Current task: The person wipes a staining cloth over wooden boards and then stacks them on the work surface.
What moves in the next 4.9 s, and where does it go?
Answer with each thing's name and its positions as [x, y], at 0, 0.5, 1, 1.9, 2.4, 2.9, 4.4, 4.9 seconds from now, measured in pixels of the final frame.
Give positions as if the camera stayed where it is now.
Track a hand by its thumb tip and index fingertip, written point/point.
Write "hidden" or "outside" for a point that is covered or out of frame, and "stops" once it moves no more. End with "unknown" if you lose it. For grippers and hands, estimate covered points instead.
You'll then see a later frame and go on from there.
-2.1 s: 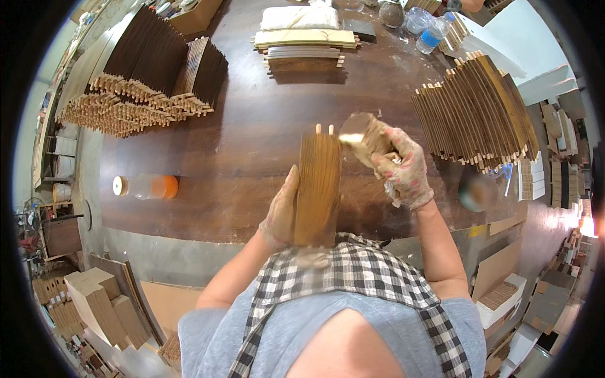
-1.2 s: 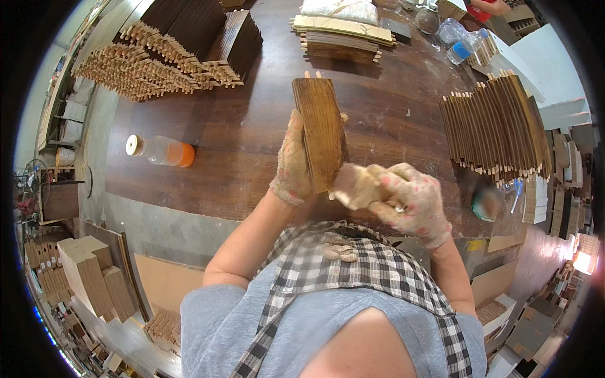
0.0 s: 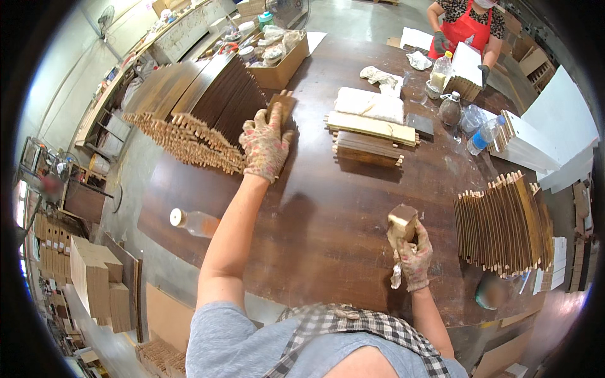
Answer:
stained cloth pad: [402, 230] [397, 226] [403, 235] [365, 229] [380, 261] [408, 273] [322, 304] [330, 269]
brown wooden board with dowels: [279, 118] [203, 87] stops
bunch of brown doweled boards: [367, 146] [367, 146] [372, 150] [339, 233] [346, 231] [331, 240] stops
brown wooden board with dowels: hidden hidden hidden hidden hidden [317, 265] [337, 293] [354, 303]
left hand: [286, 133]/[276, 105] [343, 166]/[348, 134] [373, 170]/[374, 157] [334, 254]/[326, 227] [339, 255]/[329, 231] [296, 270]/[332, 254] [329, 288]/[336, 270] [343, 298]/[345, 275]
right hand: [398, 239]/[411, 219] [394, 238]/[403, 223] [400, 243]/[407, 227] [371, 212]/[380, 231] [384, 245]/[377, 268] [406, 276]/[397, 258] [326, 306]/[318, 290] [337, 282]/[339, 249]

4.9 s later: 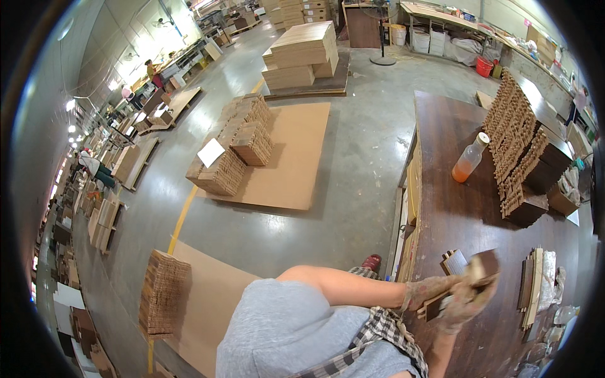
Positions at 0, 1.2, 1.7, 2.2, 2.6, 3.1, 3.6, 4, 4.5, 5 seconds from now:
stained cloth pad: [480, 272] [456, 285] [461, 270] [468, 283] [464, 280] [467, 285] [483, 284] [492, 267] [481, 224] [487, 230]
brown wooden board with dowels: [442, 302] [466, 223] [446, 217] [452, 226] [441, 228] [442, 228] [442, 228] [444, 260] [441, 280] [439, 283]
left hand: [457, 290]/[467, 288] [457, 204]/[471, 226] [437, 202]/[459, 214] [448, 211]/[464, 226] [439, 218]/[451, 222] [436, 204]/[462, 217] [436, 204]/[460, 228] [447, 235]/[454, 263] [455, 276]/[465, 278] [466, 264]/[466, 282]
right hand: [469, 281]/[497, 274] [448, 291]/[466, 278] [454, 280]/[472, 261] [463, 291]/[484, 276] [457, 291]/[475, 275] [459, 295]/[476, 282] [475, 291]/[495, 279] [482, 277]/[500, 268] [473, 234]/[498, 227] [478, 241]/[505, 234]

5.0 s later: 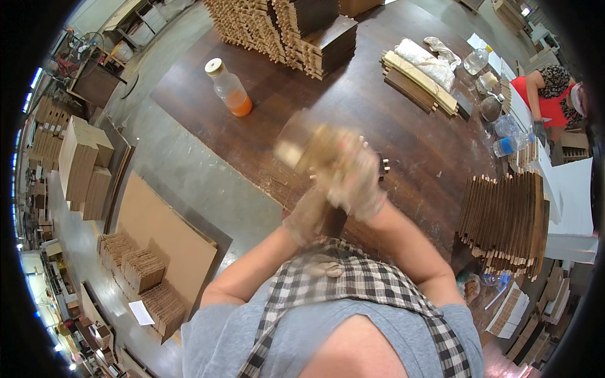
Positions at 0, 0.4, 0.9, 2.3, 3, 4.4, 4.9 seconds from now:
stained cloth pad: [307, 144] [303, 168] [293, 175] [420, 115] [417, 197] [415, 203] [423, 211]
brown wooden board with dowels: [334, 215] [330, 213] [327, 210] [365, 223] [325, 148] [360, 171] [360, 181]
left hand: [333, 173]/[354, 180] [320, 175]/[338, 174] [323, 179]/[336, 167] [367, 208]/[366, 182] [320, 145]/[322, 126] [334, 183]/[355, 151] [337, 199]/[349, 160]
right hand: [313, 158]/[328, 124] [301, 185]/[309, 144] [304, 179]/[305, 148] [408, 133]/[428, 113] [407, 209]/[428, 195] [405, 212]/[421, 204] [414, 221]/[427, 211]

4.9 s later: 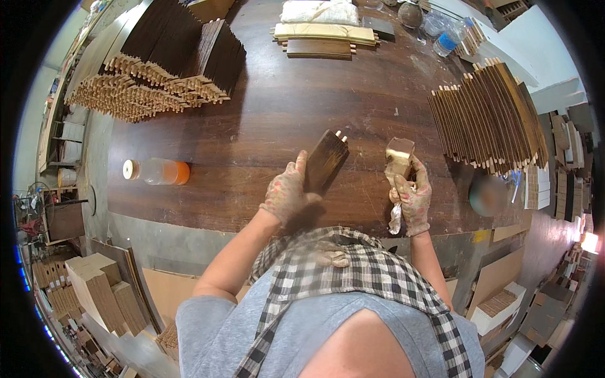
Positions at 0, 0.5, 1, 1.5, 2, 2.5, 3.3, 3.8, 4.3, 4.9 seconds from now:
stained cloth pad: [399, 161] [377, 137] [351, 155] [452, 189] [391, 144] [383, 69] [354, 178] [316, 195] [380, 150] [359, 145]
brown wooden board with dowels: [324, 167] [355, 189] [413, 197] [424, 196] [366, 147] [347, 166] [298, 141] [293, 142] [310, 167] [323, 181]
left hand: [313, 197]/[301, 155] [332, 167]/[363, 157] [323, 151]/[333, 152] [394, 208]/[413, 181] [353, 170]/[362, 149] [312, 151]/[352, 159] [267, 119]/[324, 113] [267, 120]/[317, 115] [275, 144]/[327, 147] [300, 160]/[331, 170]
right hand: [395, 176]/[404, 158] [377, 160]/[392, 128] [354, 170]/[353, 146] [452, 198]/[458, 187] [384, 167]/[410, 134] [367, 94]/[391, 64] [361, 201]/[369, 164] [333, 210]/[327, 179] [391, 178]/[397, 137] [371, 165]/[372, 128]

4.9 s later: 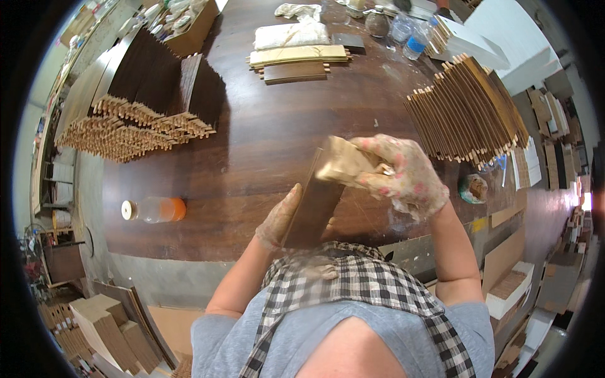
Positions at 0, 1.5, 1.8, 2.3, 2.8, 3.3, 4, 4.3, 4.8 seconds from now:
stained cloth pad: [344, 163] [364, 158] [354, 162] [349, 166] [383, 144] [339, 164] [310, 160] [392, 106] [350, 196]
brown wooden board with dowels: [316, 200] [320, 191] [325, 196] [320, 194] [318, 191] [325, 197] [320, 204] [322, 188] [309, 181]
left hand: [291, 183]/[322, 189] [306, 189]/[324, 176] [318, 206]/[322, 176] [322, 204]/[318, 169] [295, 187]/[333, 185] [303, 190]/[336, 186] [295, 179]/[331, 179] [293, 177]/[334, 180] [280, 169]/[318, 168]
right hand: [358, 179]/[354, 144] [371, 181]/[380, 137] [358, 182]/[365, 141] [357, 184]/[359, 152] [387, 154]/[391, 131] [347, 191]/[355, 162] [319, 177]/[326, 132] [389, 126]/[407, 93] [359, 213]/[357, 173]

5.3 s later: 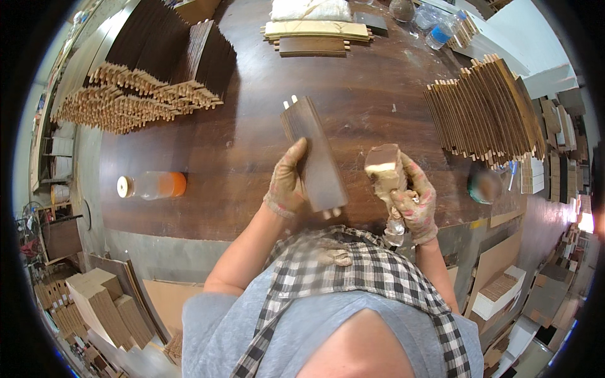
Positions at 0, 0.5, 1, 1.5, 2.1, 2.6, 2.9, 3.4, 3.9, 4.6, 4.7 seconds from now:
stained cloth pad: [386, 170] [350, 204] [356, 194] [369, 140] [402, 142] [403, 146] [372, 167] [366, 169] [368, 168] [484, 200] [484, 192]
brown wooden board with dowels: [314, 156] [319, 151] [312, 148] [338, 178] [334, 174] [306, 162] [292, 147] [206, 40] [190, 46] [194, 42] [194, 42]
left hand: [290, 140]/[321, 133] [287, 131]/[331, 125] [282, 129]/[333, 129] [320, 162]/[351, 165] [312, 156]/[343, 162] [294, 142]/[305, 140] [296, 165]/[279, 131] [215, 58]/[203, 34] [208, 61]/[203, 37] [329, 163]/[338, 146] [333, 164]/[342, 148]
right hand: [387, 192]/[397, 154] [364, 227]/[364, 186] [370, 207]/[369, 182] [383, 161]/[381, 119] [408, 156]/[405, 123] [409, 161]/[408, 132] [380, 183]/[380, 157] [373, 183]/[375, 155] [370, 183]/[376, 155] [479, 214]/[487, 204] [483, 206]/[493, 194]

